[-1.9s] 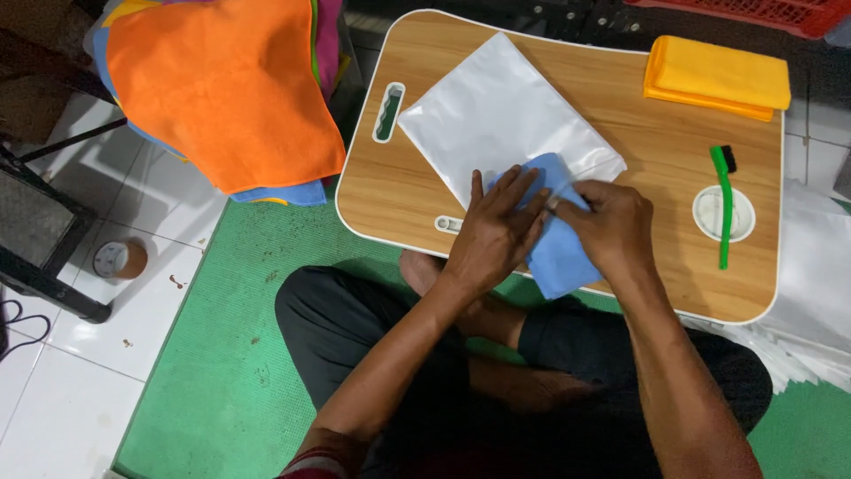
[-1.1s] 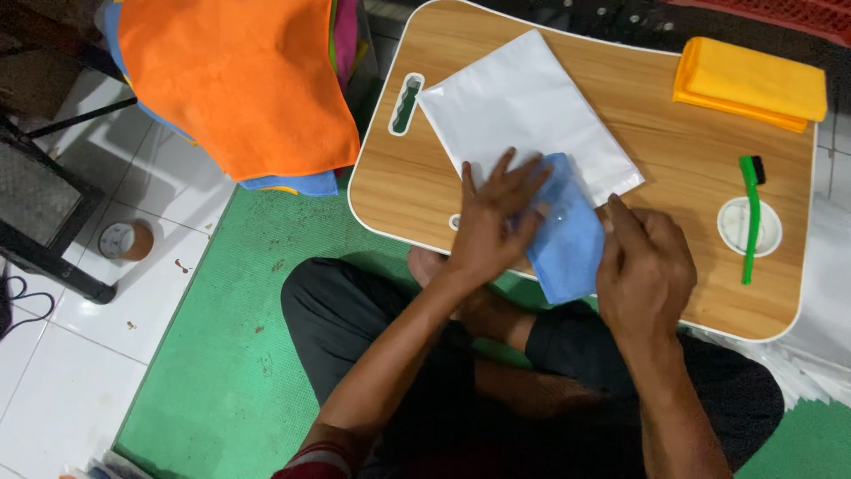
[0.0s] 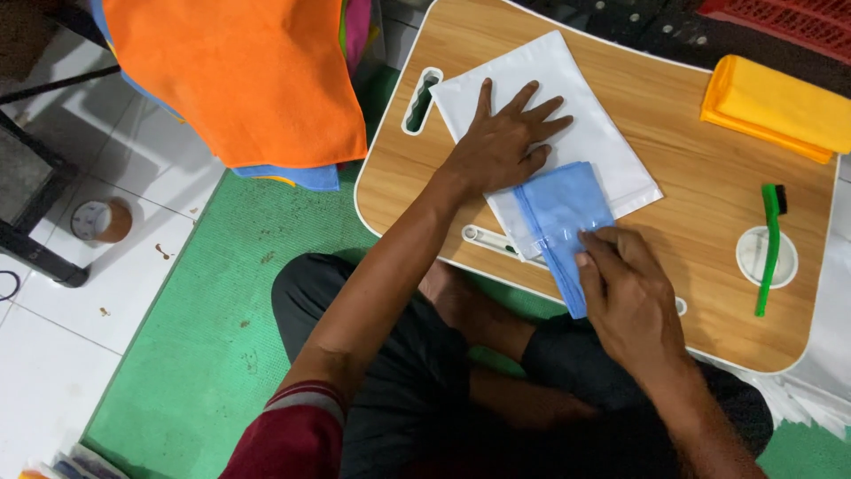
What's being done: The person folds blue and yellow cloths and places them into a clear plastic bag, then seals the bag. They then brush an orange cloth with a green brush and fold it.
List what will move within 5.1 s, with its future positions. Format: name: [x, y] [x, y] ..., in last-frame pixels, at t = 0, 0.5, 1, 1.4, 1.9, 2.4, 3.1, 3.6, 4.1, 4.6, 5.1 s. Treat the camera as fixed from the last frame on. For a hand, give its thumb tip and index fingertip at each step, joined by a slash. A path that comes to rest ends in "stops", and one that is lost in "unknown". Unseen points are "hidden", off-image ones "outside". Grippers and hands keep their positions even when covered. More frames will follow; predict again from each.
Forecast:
folded blue cloth: [570, 233] [551, 233] [540, 232] [539, 231] [521, 238] [516, 239] [514, 240] [506, 237] [502, 238] [521, 248] [521, 248]
folded yellow cloth: [779, 108] [779, 108] [779, 108] [779, 108] [779, 108] [779, 108] [779, 108] [779, 108] [779, 108] [779, 108] [760, 110]
clear plastic zip bag with white backing: [548, 137] [547, 136] [541, 134] [536, 134] [528, 133] [527, 133] [524, 135] [520, 137] [519, 139] stops
left hand: [547, 149]/[571, 118] [554, 141]/[580, 113] [558, 154]/[580, 127] [552, 151]/[573, 124] [555, 143]/[571, 117] [531, 126]/[540, 81] [510, 164]/[504, 133] [512, 169]/[502, 131] [511, 166]/[504, 127] [511, 172]/[502, 136] [505, 160]/[503, 124]
right hand: [584, 256]/[581, 231] [542, 265]/[551, 198] [529, 305]/[524, 197] [540, 293]/[520, 197] [521, 293]/[504, 204] [504, 267]/[517, 184] [496, 292]/[524, 193] [473, 288]/[510, 201] [478, 293]/[508, 192] [501, 334]/[518, 230] [793, 110]/[788, 77]

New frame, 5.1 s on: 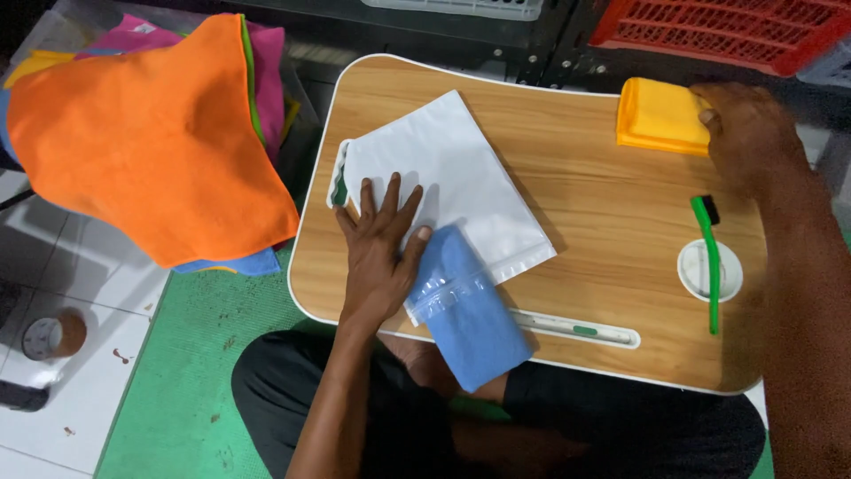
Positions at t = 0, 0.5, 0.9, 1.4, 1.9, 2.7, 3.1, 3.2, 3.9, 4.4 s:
folded yellow cloth: [678, 118] [685, 126] [655, 220] [586, 314] [560, 388] [529, 409] [539, 420] [536, 405] [550, 342] [540, 318]
left hand: [426, 226]/[421, 187] [423, 226]/[411, 189] [537, 298]/[498, 205] [539, 344]/[518, 323] [498, 434]/[516, 398] [514, 394]/[502, 382] [523, 410]/[518, 391] [513, 400]/[509, 384] [474, 308]/[472, 280] [457, 289]/[460, 267]
right hand: [707, 115]/[696, 85] [701, 125]/[717, 100] [682, 238]/[693, 197] [680, 353]/[665, 295] [597, 406]/[613, 335] [566, 412]/[565, 387] [570, 405]/[557, 384] [561, 400]/[550, 373] [551, 324]/[539, 330] [529, 296]/[537, 315]

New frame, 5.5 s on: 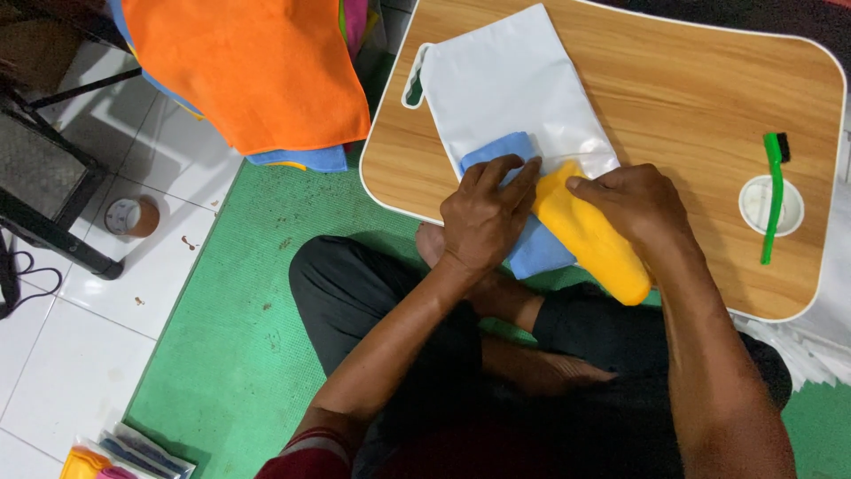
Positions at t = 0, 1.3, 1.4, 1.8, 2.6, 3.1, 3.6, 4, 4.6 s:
folded yellow cloth: [588, 232] [581, 170] [581, 171] [584, 174] [583, 189] [592, 181] [586, 173] stops
clear plastic zip bag with white backing: [516, 101] [505, 90] [505, 92] [502, 91] [505, 91] [501, 94] [490, 92] stops
left hand: [528, 178]/[539, 164] [536, 192]/[528, 162] [535, 191]/[529, 161] [531, 192]/[526, 161] [537, 189]/[529, 158] [531, 195]/[527, 161] [528, 192]/[524, 152] [532, 193]/[519, 148] [532, 193]/[518, 146]
right hand: [573, 177]/[584, 197] [568, 190]/[550, 172] [563, 192]/[550, 176] [552, 193]/[547, 160] [563, 197]/[556, 158] [563, 177]/[550, 156] [556, 167]/[557, 150] [548, 151]/[545, 135] [562, 189]/[540, 155]

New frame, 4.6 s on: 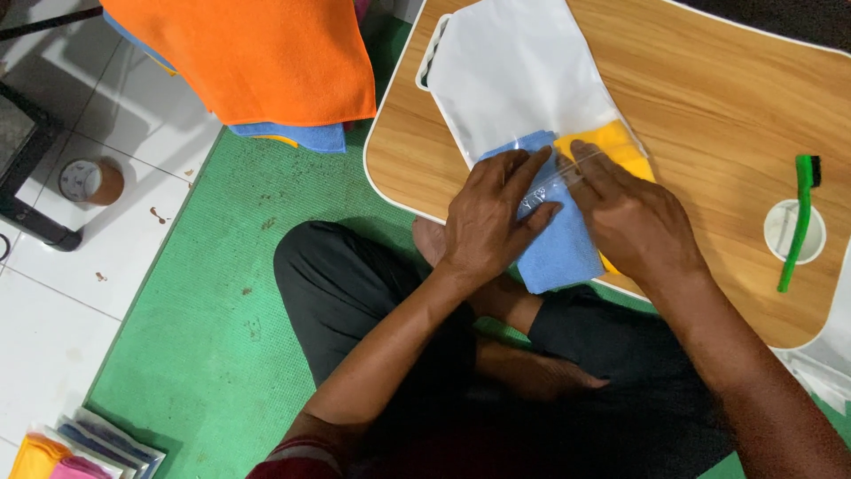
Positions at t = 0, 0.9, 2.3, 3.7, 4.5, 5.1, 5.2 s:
folded blue cloth: [544, 217] [544, 217] [544, 217] [542, 230] [543, 211] [508, 202] [508, 199]
folded yellow cloth: [614, 186] [609, 191] [608, 200] [636, 190] [625, 195] [593, 194] [594, 196]
clear plastic zip bag with white backing: [525, 84] [531, 81] [532, 82] [543, 80] [543, 80] [523, 66] [526, 68]
left hand: [556, 202]/[545, 148] [557, 205]/[552, 156] [552, 205]/[555, 176] [575, 176]/[577, 176] [557, 174]/[571, 157] [489, 195]/[489, 167] [485, 189]/[489, 163]
right hand: [586, 199]/[566, 159] [567, 201]/[592, 135] [623, 152]/[638, 144] [562, 259]/[579, 230] [689, 181]/[678, 155] [632, 165]/[625, 152] [634, 165]/[631, 172]

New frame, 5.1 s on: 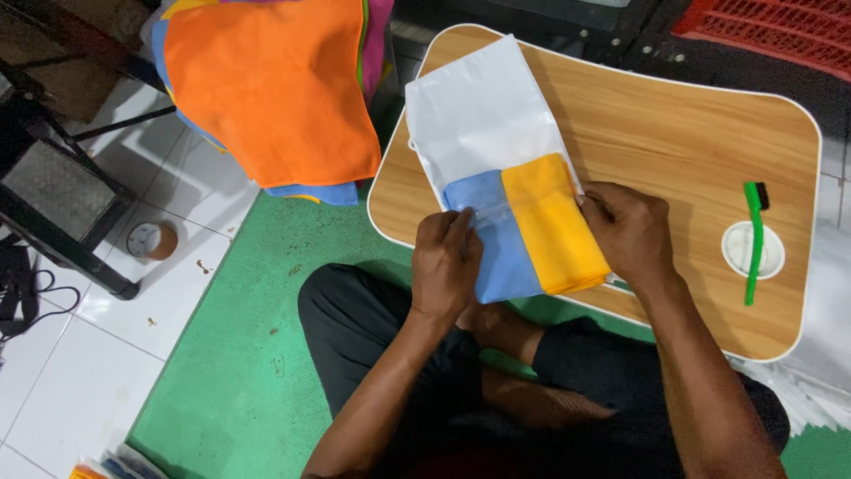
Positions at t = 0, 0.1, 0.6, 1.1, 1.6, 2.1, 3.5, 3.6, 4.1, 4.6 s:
folded blue cloth: [492, 237] [491, 235] [470, 156] [552, 37] [572, 99] [533, 168] [538, 204] [537, 201] [525, 200] [521, 201]
folded yellow cloth: [555, 224] [554, 225] [642, 161] [692, 36] [679, 32] [602, 162] [598, 185] [602, 181] [591, 168] [592, 169]
clear plastic zip bag with white backing: [488, 129] [489, 130] [541, 176] [545, 161] [488, 115] [556, 84] [522, 120] [522, 115] [506, 114] [503, 115]
left hand: [470, 230]/[469, 207] [466, 225]/[467, 204] [471, 114]/[475, 122] [484, 88]/[481, 98] [502, 48]/[512, 64] [516, 138]/[522, 129] [550, 220]/[540, 168] [552, 218]/[538, 168] [552, 223]/[530, 163] [551, 219]/[521, 163]
right hand: [588, 200]/[581, 189] [588, 199]/[587, 205] [668, 152]/[681, 155] [691, 98]/[721, 101] [718, 118]/[713, 117] [678, 133]/[669, 146] [583, 222]/[577, 215] [570, 222]/[557, 215] [558, 216]/[541, 189] [554, 208]/[533, 167]

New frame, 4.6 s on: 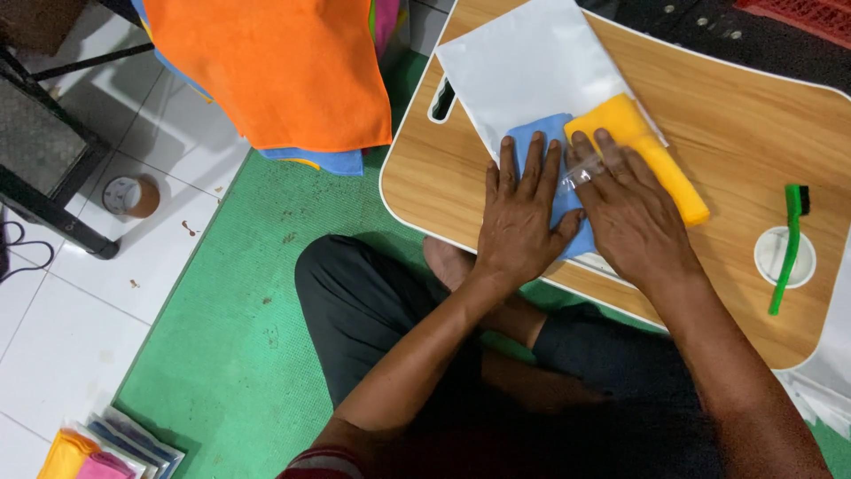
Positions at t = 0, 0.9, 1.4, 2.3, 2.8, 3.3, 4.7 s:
left hand: [581, 210]/[555, 145] [579, 212]/[553, 145] [579, 211]/[554, 145] [544, 118]/[548, 99] [578, 91]/[598, 60] [574, 96]/[587, 59] [583, 111]/[601, 61]
right hand: [586, 199]/[568, 151] [575, 191]/[576, 142] [567, 198]/[579, 133] [589, 190]/[571, 150] [592, 204]/[541, 154] [536, 233]/[564, 179] [599, 206]/[594, 169]

